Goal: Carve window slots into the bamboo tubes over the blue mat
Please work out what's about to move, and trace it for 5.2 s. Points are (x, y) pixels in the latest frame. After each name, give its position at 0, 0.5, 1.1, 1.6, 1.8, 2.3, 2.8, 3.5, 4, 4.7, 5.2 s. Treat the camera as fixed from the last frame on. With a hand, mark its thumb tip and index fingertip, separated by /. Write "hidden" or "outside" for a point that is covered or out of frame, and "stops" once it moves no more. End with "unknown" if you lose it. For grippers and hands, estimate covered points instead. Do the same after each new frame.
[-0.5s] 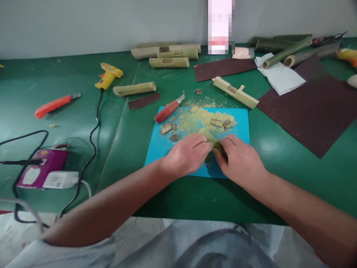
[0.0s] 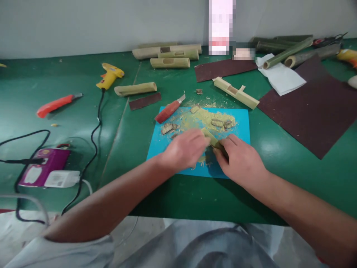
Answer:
left hand: (205, 140)/(203, 146) (206, 141)/(203, 148) (206, 142)/(203, 148) (206, 141)/(203, 147) (206, 141)/(203, 148) (205, 143)/(202, 149) (207, 142)/(203, 148) (206, 140)/(204, 147) (202, 136)/(201, 140) (202, 133)/(203, 135) (208, 142)/(205, 149)
right hand: (217, 148)/(220, 151) (217, 148)/(220, 152) (217, 149)/(220, 152) (216, 151)/(220, 152) (216, 151)/(220, 152) (215, 151)/(219, 152) (215, 151)/(219, 152) (215, 152)/(219, 153) (217, 159)/(224, 155) (218, 150)/(222, 153) (216, 155)/(218, 155)

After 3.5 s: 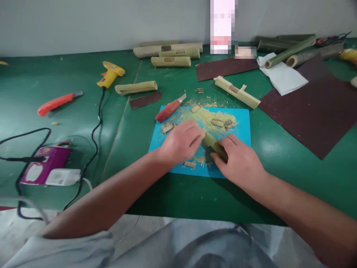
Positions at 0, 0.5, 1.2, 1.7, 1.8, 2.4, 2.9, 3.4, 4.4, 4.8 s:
left hand: (207, 140)/(204, 146) (203, 135)/(202, 139) (202, 133)/(204, 135) (209, 142)/(206, 149) (208, 139)/(205, 147) (210, 143)/(206, 151) (208, 139)/(207, 142) (210, 145)/(210, 149) (202, 132)/(204, 134) (198, 127)/(200, 129)
right hand: (216, 152)/(220, 153) (218, 159)/(224, 155) (219, 150)/(223, 153) (216, 155)/(219, 155) (216, 154)/(219, 154) (217, 155)/(221, 154) (218, 159)/(222, 154) (217, 159)/(223, 159) (218, 158)/(224, 158) (220, 157)/(222, 154)

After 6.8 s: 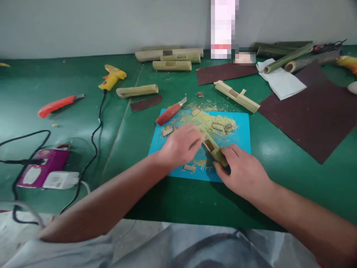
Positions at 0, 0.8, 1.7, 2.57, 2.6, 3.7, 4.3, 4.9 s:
small piece of dark sandpaper: (194, 144) (189, 137) (192, 142) (191, 145) (191, 145) hidden (188, 134) (193, 142)

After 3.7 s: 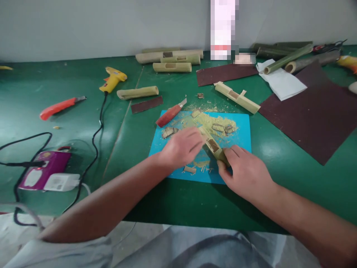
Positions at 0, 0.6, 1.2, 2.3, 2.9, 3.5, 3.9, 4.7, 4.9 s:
small piece of dark sandpaper: hidden (189, 135) (194, 143) (194, 147) (189, 137) (195, 150) (192, 144) (193, 148) (194, 151)

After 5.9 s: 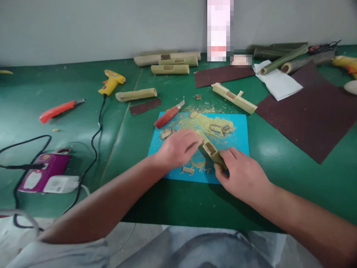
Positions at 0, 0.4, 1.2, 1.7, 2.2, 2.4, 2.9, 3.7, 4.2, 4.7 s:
small piece of dark sandpaper: (191, 147) (193, 153) (187, 140) (187, 140) (192, 152) (190, 144) (193, 150) (191, 146) (186, 139) (185, 137)

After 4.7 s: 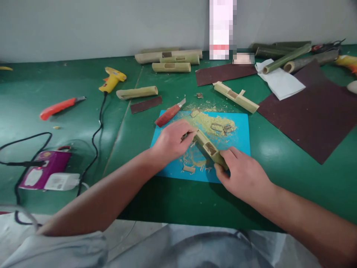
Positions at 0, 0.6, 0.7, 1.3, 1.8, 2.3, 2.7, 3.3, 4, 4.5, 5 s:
small piece of dark sandpaper: (185, 136) (194, 155) (186, 139) (193, 154) (189, 144) (186, 142) (191, 152) (186, 141) (191, 151) (186, 139) (190, 144)
left hand: (197, 138)/(199, 143) (200, 143)/(201, 147) (199, 141)/(201, 145) (199, 142)/(200, 146) (198, 140)/(199, 144) (198, 141)/(199, 146) (199, 141)/(200, 144) (198, 141)/(199, 145) (201, 148)/(204, 151) (194, 135)/(198, 134) (200, 139)/(203, 141)

